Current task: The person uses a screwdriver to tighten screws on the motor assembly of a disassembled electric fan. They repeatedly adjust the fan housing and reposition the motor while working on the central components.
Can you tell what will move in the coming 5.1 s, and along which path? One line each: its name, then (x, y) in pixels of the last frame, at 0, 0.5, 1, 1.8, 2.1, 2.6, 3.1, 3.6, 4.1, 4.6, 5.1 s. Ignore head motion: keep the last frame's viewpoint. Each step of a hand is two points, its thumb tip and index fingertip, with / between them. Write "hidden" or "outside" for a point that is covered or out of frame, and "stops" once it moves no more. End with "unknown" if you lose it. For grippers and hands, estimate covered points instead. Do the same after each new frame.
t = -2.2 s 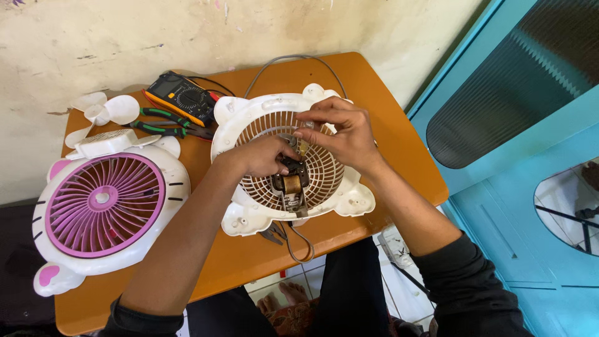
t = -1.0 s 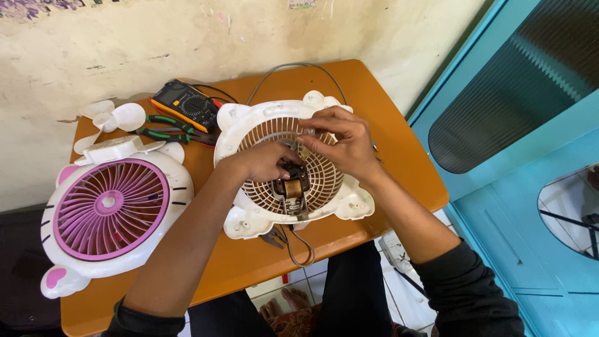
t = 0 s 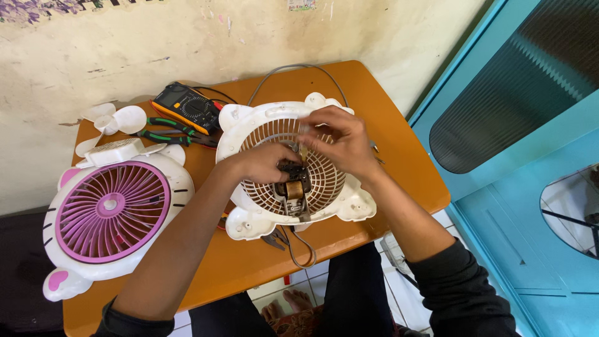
clear and yellow screwdriver: (304, 144) (307, 144) (306, 144) (308, 144) (308, 142) (322, 131) (333, 125) (338, 119) stops
left hand: (287, 178)/(302, 167) (290, 169)/(300, 165) (291, 168)/(301, 165) (294, 172)/(300, 162) (296, 171)/(301, 163) (301, 171)/(294, 166) (306, 167)/(295, 169) (304, 172)/(312, 164) (309, 168)/(297, 163) (304, 173)/(313, 162) (306, 169)/(299, 162)
right hand: (305, 140)/(303, 124) (312, 136)/(307, 124) (307, 142)/(304, 128) (305, 136)/(303, 124) (305, 137)/(305, 121) (330, 115)/(334, 102) (341, 106)/(349, 97) (352, 101)/(361, 95) (354, 103)/(364, 96) (358, 101)/(367, 96) (360, 101)/(369, 96)

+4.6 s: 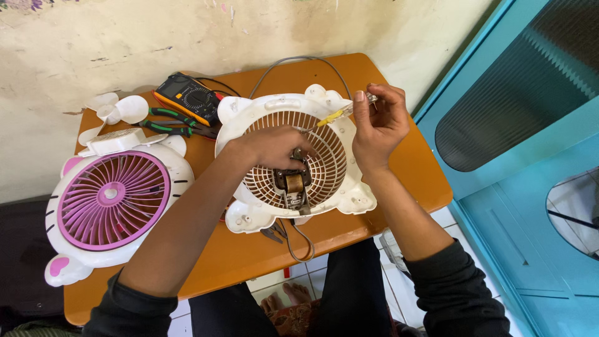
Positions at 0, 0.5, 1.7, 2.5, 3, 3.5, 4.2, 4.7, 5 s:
clear and yellow screwdriver: (340, 112) (341, 111) (342, 113) (341, 113) (340, 113) (340, 113) (339, 115) (281, 136) (279, 140)
left hand: (304, 168)/(313, 156) (306, 163)/(299, 156) (297, 155)/(290, 157) (301, 164)/(299, 160) (314, 158)/(287, 159) (301, 163)/(302, 159) (279, 122)/(278, 136) (260, 114)/(254, 127) (264, 172)/(271, 162)
right hand: (360, 94)/(370, 89) (362, 94)/(371, 90) (364, 94)/(375, 88) (361, 96)/(370, 92) (360, 96)/(369, 92) (363, 94)/(372, 90) (357, 97)/(368, 86) (286, 131)/(282, 118) (284, 137)/(279, 122)

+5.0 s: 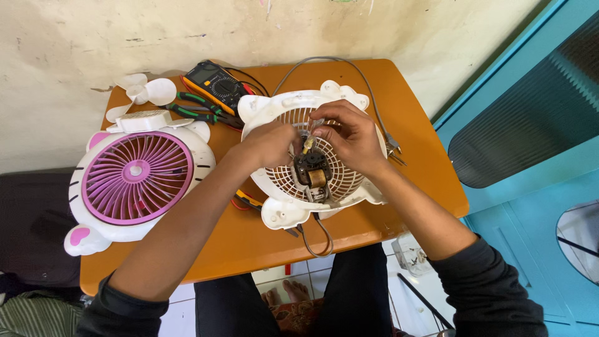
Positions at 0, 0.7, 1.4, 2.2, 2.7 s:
clear and yellow screwdriver: (311, 134) (302, 143) (286, 149) (280, 143) hidden
left hand: (288, 165)/(296, 156) (293, 173)/(293, 152) (295, 174)/(296, 142) (283, 176)/(290, 161) (279, 172)/(293, 160)
right hand: (316, 132)/(314, 116) (296, 137)/(297, 121) (287, 145)/(277, 145) (268, 127)/(297, 145) (285, 124)/(308, 147)

